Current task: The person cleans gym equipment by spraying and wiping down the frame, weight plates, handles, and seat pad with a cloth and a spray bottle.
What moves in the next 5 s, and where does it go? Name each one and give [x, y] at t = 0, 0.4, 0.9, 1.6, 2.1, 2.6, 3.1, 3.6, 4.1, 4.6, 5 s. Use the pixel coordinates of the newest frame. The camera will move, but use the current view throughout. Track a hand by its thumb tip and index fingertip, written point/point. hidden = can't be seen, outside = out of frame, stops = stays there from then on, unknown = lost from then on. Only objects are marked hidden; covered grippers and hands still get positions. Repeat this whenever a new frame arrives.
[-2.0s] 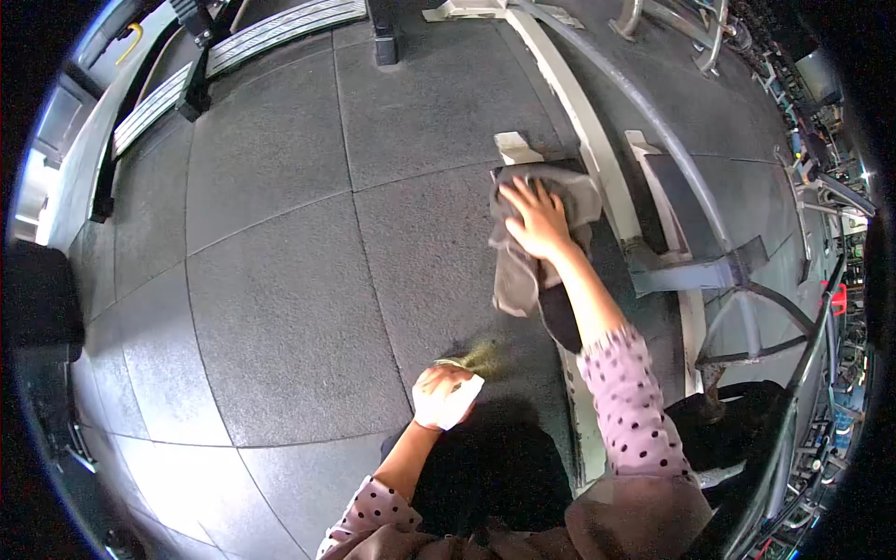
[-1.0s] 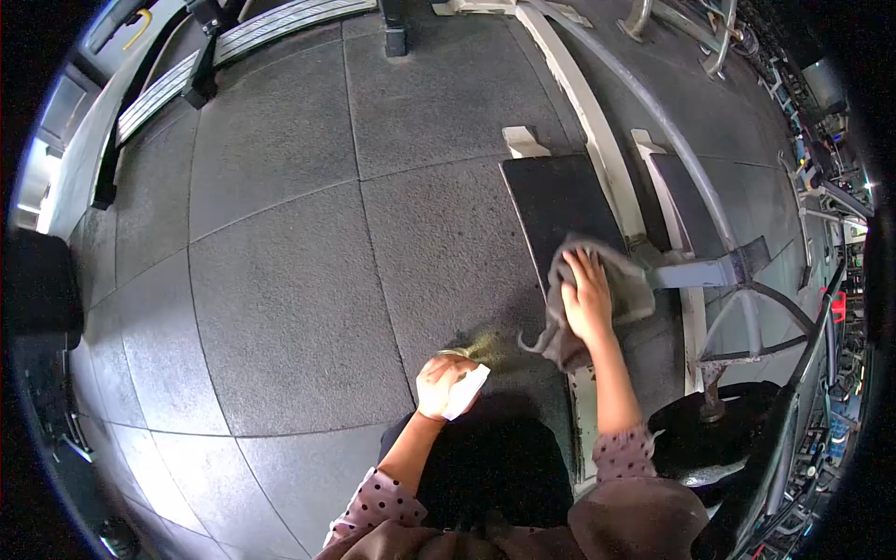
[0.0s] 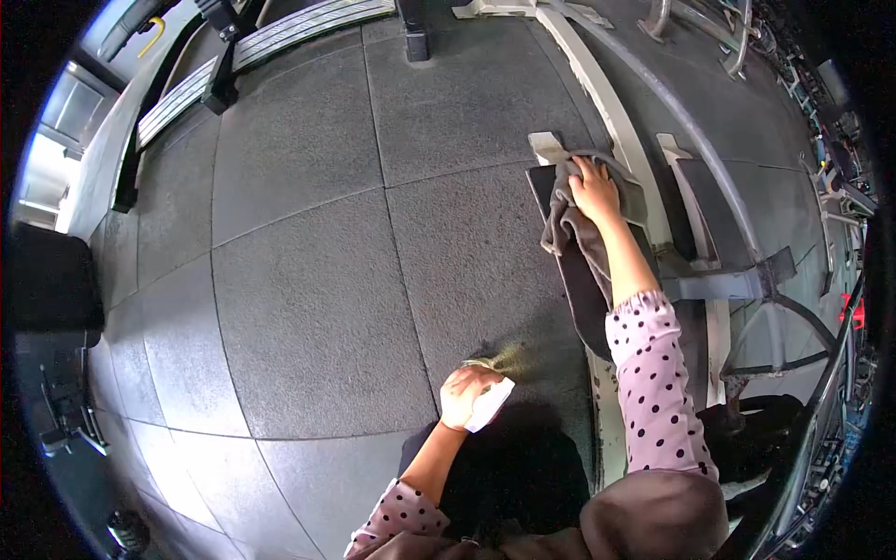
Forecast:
grey-brown cleaning cloth: [585, 213] [604, 279] [597, 215] [595, 210] [625, 304] [584, 218] [592, 252] [632, 407] [626, 480] [632, 485] [619, 497]
yellowish spray bottle with white trigger head: [493, 375] [491, 374] [491, 375] [491, 374] [501, 377] [498, 375] [502, 379] [506, 388] [527, 434] [525, 535] [525, 535]
left hand: [499, 391]/[497, 379] [500, 392]/[496, 378] [500, 389]/[496, 377] [500, 389]/[497, 379] [499, 388]/[500, 378] [498, 389]/[501, 380] [497, 387]/[508, 375] [500, 385]/[505, 364] [513, 421]/[511, 386] [503, 479]/[495, 445] [603, 507]/[601, 469]
right hand: [570, 179]/[577, 157] [611, 279]/[619, 246] [591, 174]/[597, 155] [599, 175]/[606, 157] [642, 323]/[651, 299] [564, 198]/[567, 174] [545, 284]/[552, 232] [611, 422]/[627, 387] [686, 469]/[660, 448] [662, 499]/[652, 459] [661, 523]/[672, 476]

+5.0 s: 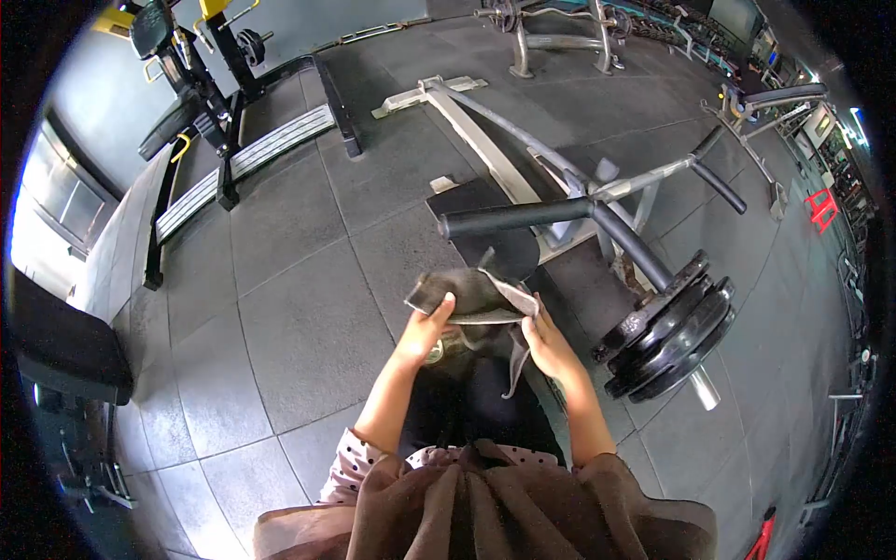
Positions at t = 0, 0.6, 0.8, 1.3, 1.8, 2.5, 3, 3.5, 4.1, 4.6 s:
grey-brown cleaning cloth: [473, 300] [486, 325] [490, 315] [475, 302] [467, 359] [458, 315] [449, 319] [449, 308] [461, 324] [445, 325]
left hand: [453, 295]/[456, 289] [432, 285]/[443, 272] [436, 287]/[433, 273] [344, 251]/[374, 238] [401, 357]/[403, 318] [348, 322]/[344, 292] [338, 322]/[337, 313] [362, 285]/[356, 288] [444, 317]/[445, 295] [405, 306]/[409, 285]
right hand: [524, 318]/[523, 293] [541, 315]/[541, 305] [560, 300]/[559, 292] [589, 252]/[553, 241] [528, 373]/[519, 350] [559, 307]/[568, 268] [566, 294]/[581, 264] [540, 276]/[546, 276] [491, 314]/[489, 295] [499, 344]/[499, 329]

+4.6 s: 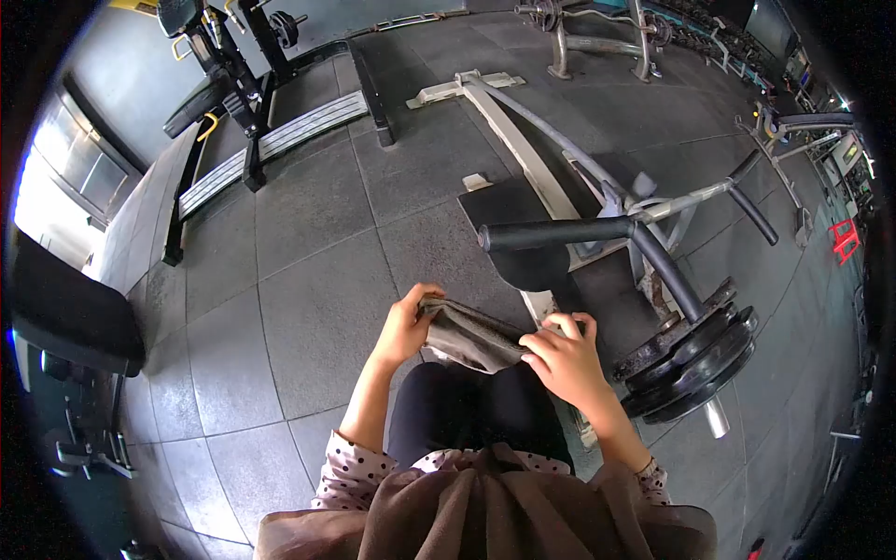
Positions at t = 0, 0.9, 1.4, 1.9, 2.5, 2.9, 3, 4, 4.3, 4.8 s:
grey-brown cleaning cloth: [473, 335] [538, 340] [549, 384] [547, 381] [554, 388] [550, 385] [550, 383] [572, 258] stops
yellowish spray bottle with white trigger head: [449, 349] [449, 349] [459, 337] [471, 346] [527, 333] [510, 340] [510, 341] [477, 327] [476, 332] [484, 329]
left hand: [434, 311]/[440, 291] [518, 380]/[527, 363] [468, 340]/[456, 309] [476, 355]/[470, 323] [557, 317]/[555, 299] [541, 323]/[540, 307] [542, 322]/[541, 308] [485, 322]/[479, 307] [483, 327]/[477, 318] [494, 316]/[492, 307]
right hand: [527, 359]/[527, 345] [560, 341]/[552, 332] [570, 378]/[566, 370] [570, 382]/[566, 376] [567, 385]/[564, 381] [564, 386]/[562, 382] [563, 385]/[561, 382] [556, 263]/[567, 250] [553, 249]/[564, 236] [551, 261]/[563, 245]

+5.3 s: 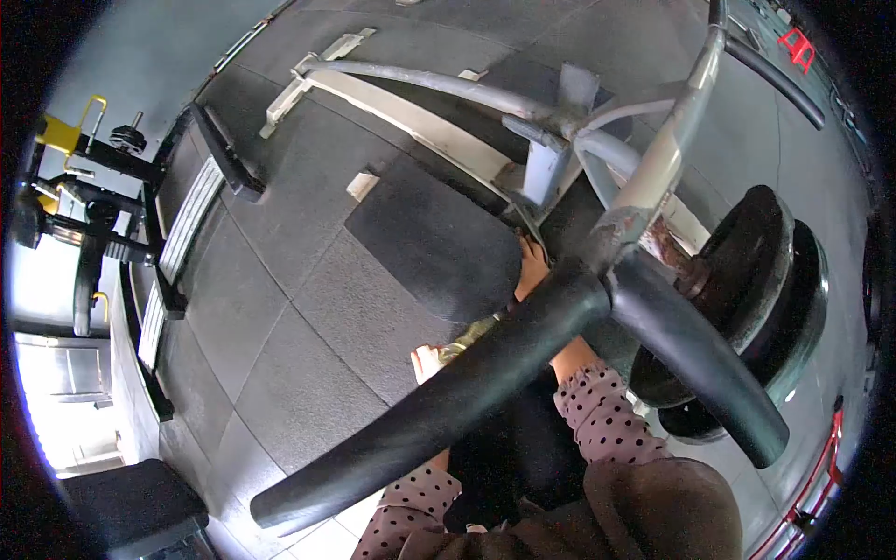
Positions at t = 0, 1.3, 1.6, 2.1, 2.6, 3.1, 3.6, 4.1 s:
grey-brown cleaning cloth: [526, 238] [529, 223] [521, 235] [502, 262] [459, 248] [480, 274] [457, 251] [427, 225]
right hand: [509, 267]/[512, 238] [520, 244]/[524, 221] [517, 287]/[521, 280] [511, 291]/[515, 258] [443, 221]/[447, 194] [454, 275]/[454, 244] [428, 266]/[431, 222] [398, 225]/[399, 199]

